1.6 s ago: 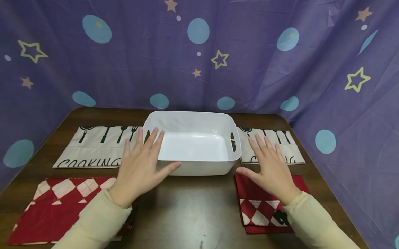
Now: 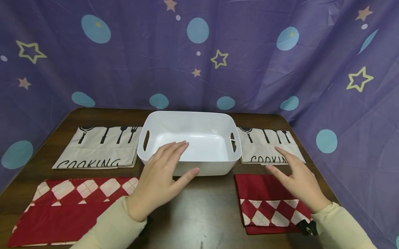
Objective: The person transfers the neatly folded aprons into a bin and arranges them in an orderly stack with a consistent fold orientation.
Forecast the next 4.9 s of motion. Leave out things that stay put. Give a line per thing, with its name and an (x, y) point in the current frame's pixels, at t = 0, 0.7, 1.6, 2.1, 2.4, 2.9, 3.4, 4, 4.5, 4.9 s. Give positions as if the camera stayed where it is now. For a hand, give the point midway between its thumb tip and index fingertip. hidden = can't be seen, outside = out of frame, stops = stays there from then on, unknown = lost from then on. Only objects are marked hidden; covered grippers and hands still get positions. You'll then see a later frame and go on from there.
left hand: (189, 156) (201, 166) (220, 184) (226, 186) (229, 187) (231, 189) (234, 189) (236, 192) stops
right hand: (267, 156) (275, 159) (283, 166) (286, 168) (288, 170) (292, 173) (296, 175) (300, 176) (301, 179) (301, 180)

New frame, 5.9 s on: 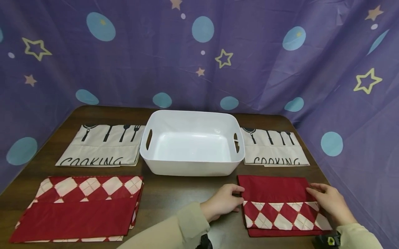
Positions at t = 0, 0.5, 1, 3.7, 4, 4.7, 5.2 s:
folded red apron with argyle band: (281, 204) (281, 204) (281, 204) (288, 197) (289, 195) (291, 191) (286, 186)
left hand: (241, 196) (241, 195) (240, 197) (249, 189) (250, 188) (250, 183) (244, 176)
right hand: (304, 185) (305, 187) (307, 188) (317, 181) (319, 179) (324, 174) (319, 168)

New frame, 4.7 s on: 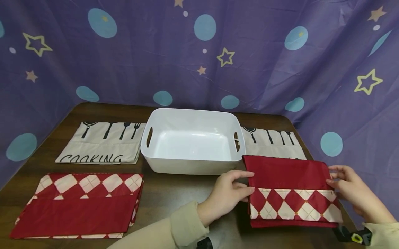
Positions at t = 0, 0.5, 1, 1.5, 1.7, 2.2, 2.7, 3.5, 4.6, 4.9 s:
folded red apron with argyle band: (292, 190) (287, 185) (276, 179) (260, 168) (251, 163) (235, 154) (227, 149) (218, 140) (208, 128) (204, 126)
left hand: (251, 182) (245, 175) (233, 166) (215, 153) (206, 149) (189, 139) (182, 133) (172, 125) (162, 114) (160, 113)
right hand: (323, 174) (319, 168) (307, 163) (294, 153) (286, 151) (272, 144) (265, 139) (256, 129) (247, 117) (242, 117)

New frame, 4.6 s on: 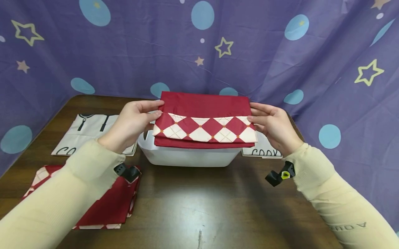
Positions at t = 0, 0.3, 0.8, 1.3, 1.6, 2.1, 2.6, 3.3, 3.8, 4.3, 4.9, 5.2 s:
folded red apron with argyle band: (205, 120) (201, 119) (197, 121) (195, 123) (195, 125) (195, 126) (194, 128) (191, 141) stops
left hand: (159, 107) (157, 106) (154, 105) (154, 106) (154, 106) (153, 106) (152, 107) (150, 106) (147, 104) (142, 104) (134, 109) (128, 113)
right hand: (245, 110) (240, 109) (234, 111) (230, 113) (230, 115) (228, 116) (227, 116) (228, 116) (226, 113) (218, 113) (204, 120) (196, 124)

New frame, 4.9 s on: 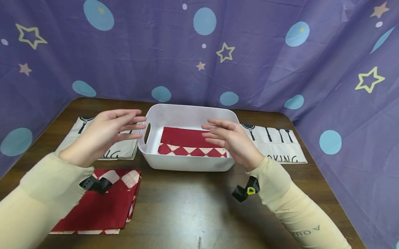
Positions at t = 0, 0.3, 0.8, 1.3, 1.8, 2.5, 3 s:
left hand: (135, 113) (129, 116) (119, 122) (107, 129) (92, 137) (82, 144) (76, 147)
right hand: (205, 124) (197, 129) (187, 134) (179, 143) (170, 152) (160, 164) (157, 169)

